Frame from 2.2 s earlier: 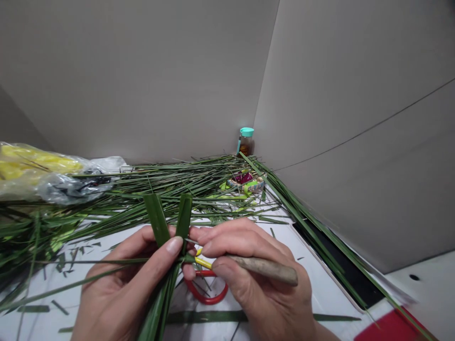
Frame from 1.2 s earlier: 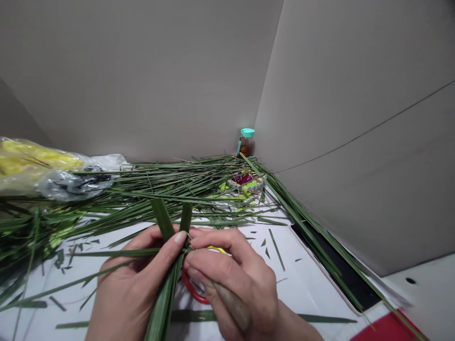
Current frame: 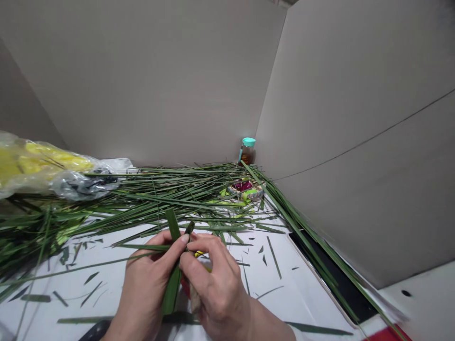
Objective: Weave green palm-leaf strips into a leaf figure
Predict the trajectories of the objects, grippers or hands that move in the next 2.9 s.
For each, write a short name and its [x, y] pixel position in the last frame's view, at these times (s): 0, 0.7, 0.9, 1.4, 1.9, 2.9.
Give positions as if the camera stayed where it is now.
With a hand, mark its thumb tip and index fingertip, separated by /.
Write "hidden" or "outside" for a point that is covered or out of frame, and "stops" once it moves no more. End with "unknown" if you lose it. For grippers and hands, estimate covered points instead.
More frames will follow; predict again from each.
woven green palm-leaf figure: [177, 256] [181, 248] [181, 247] [182, 250] [181, 252] [185, 254]
wooden-handled awl: [195, 292] [211, 252] [215, 245] [213, 259] [237, 257] [240, 249]
left hand: [191, 233]/[187, 236] [196, 236]/[189, 234] [197, 236]/[189, 233] [195, 231]/[190, 229] [191, 223]/[189, 217] [197, 236]/[194, 229]
right hand: [190, 268]/[173, 256] [200, 244]/[186, 246] [200, 240]/[189, 245] [199, 251]/[184, 251] [216, 245]/[199, 245] [211, 244]/[201, 246]

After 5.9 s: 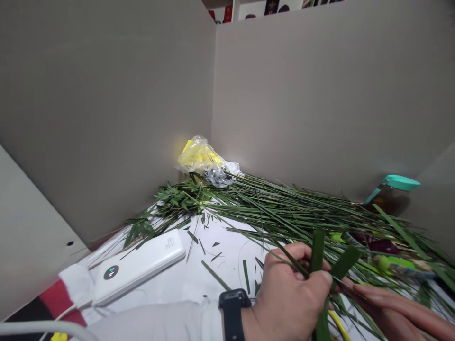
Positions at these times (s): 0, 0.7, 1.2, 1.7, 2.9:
woven green palm-leaf figure: [326, 284] [311, 282] [309, 285] [316, 281] [375, 316]
left hand: [338, 275]/[332, 274] [324, 262]/[322, 269] [322, 261]/[318, 263] [336, 259]/[332, 262] [392, 308]/[375, 285]

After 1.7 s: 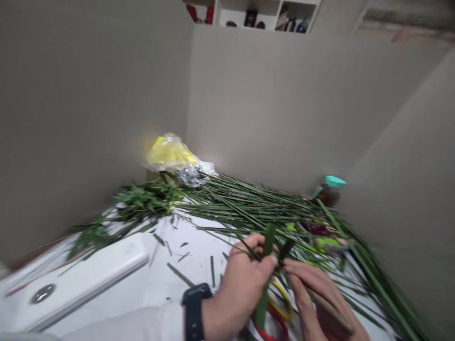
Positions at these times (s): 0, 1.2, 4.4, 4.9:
woven green palm-leaf figure: [269, 268] [305, 287] [326, 311] [334, 310]
wooden-handled awl: hidden [358, 280] [386, 314] [384, 315]
left hand: [285, 247]/[282, 249] [317, 278]/[308, 263] [330, 290]/[306, 287] unknown

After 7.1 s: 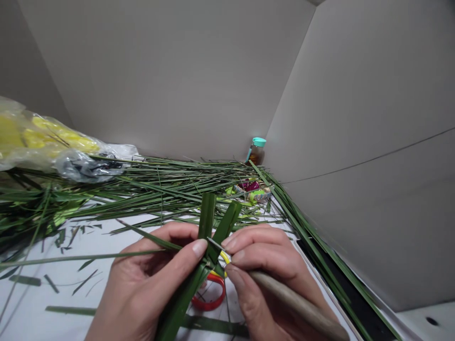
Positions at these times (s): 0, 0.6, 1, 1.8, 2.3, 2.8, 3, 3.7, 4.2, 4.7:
woven green palm-leaf figure: [203, 262] [203, 261] [203, 261] [203, 258] [200, 260] [198, 254] [198, 255] [195, 253] [193, 256] [194, 260]
wooden-handled awl: [280, 292] [279, 289] [278, 288] [257, 292] [253, 288] [236, 282] [228, 288] [218, 287] [211, 294] [213, 278]
left hand: [209, 236]/[200, 237] [209, 239]/[200, 236] [211, 236]/[202, 234] [210, 237]/[204, 236] [204, 237]/[202, 236] [202, 235]/[199, 237] [202, 234]/[199, 237] [198, 232]/[197, 234] [196, 242]/[195, 241] [197, 241]/[194, 241]
right hand: [237, 259]/[228, 268] [235, 258]/[226, 270] [235, 261]/[230, 274] [227, 263]/[215, 264] [227, 256]/[213, 269] [220, 256]/[203, 271] [222, 264]/[201, 270] [213, 267]/[195, 270] [209, 272]/[187, 269] [210, 262]/[190, 266]

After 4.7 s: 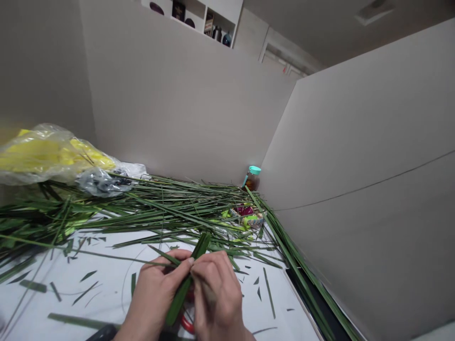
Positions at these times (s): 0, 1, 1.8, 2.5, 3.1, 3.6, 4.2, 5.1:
woven green palm-leaf figure: [189, 276] [190, 278] [192, 275] [203, 273] [207, 275] [206, 277] [204, 278] [202, 274]
wooden-handled awl: [205, 290] [207, 289] [207, 289] [253, 284] [256, 264] [255, 264] [253, 264] [244, 268]
left hand: [194, 258]/[190, 258] [195, 253]/[195, 255] [194, 250]/[194, 253] [207, 257]/[199, 254] [212, 257]/[201, 253] [209, 262]/[199, 255] [207, 266]/[194, 254] [203, 255]/[199, 260]
right hand: [204, 276]/[188, 277] [201, 277]/[188, 283] [201, 274]/[187, 278] [228, 262]/[223, 271] [225, 256]/[226, 258] [224, 256]/[225, 261] [225, 256]/[225, 262] [220, 259]/[216, 267]

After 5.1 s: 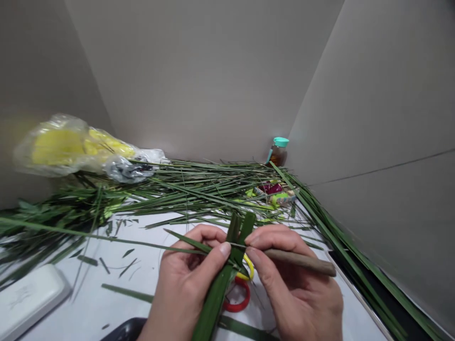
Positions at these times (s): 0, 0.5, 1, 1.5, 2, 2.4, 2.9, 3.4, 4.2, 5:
woven green palm-leaf figure: [232, 260] [219, 261] [216, 265] [221, 252] [226, 256] [229, 259] [219, 245] [238, 260] [244, 234] [178, 255]
wooden-handled awl: [288, 258] [260, 276] [244, 279] [261, 270] [276, 284] [275, 283] [319, 257] [282, 241] [307, 240] [275, 252]
left hand: [231, 239]/[227, 245] [225, 240]/[222, 248] [224, 251]/[215, 256] [242, 245]/[227, 238] [229, 234]/[222, 228] [230, 239]/[225, 231] [222, 221]/[212, 216] [243, 240]/[234, 230] [240, 240]/[229, 222] [185, 233]/[180, 242]
right hand: [253, 244]/[249, 255] [235, 255]/[229, 268] [230, 262]/[217, 265] [238, 252]/[229, 260] [246, 258]/[233, 260] [245, 255]/[234, 258] [292, 238]/[276, 243] [244, 234]/[251, 247] [266, 212]/[266, 227] unknown

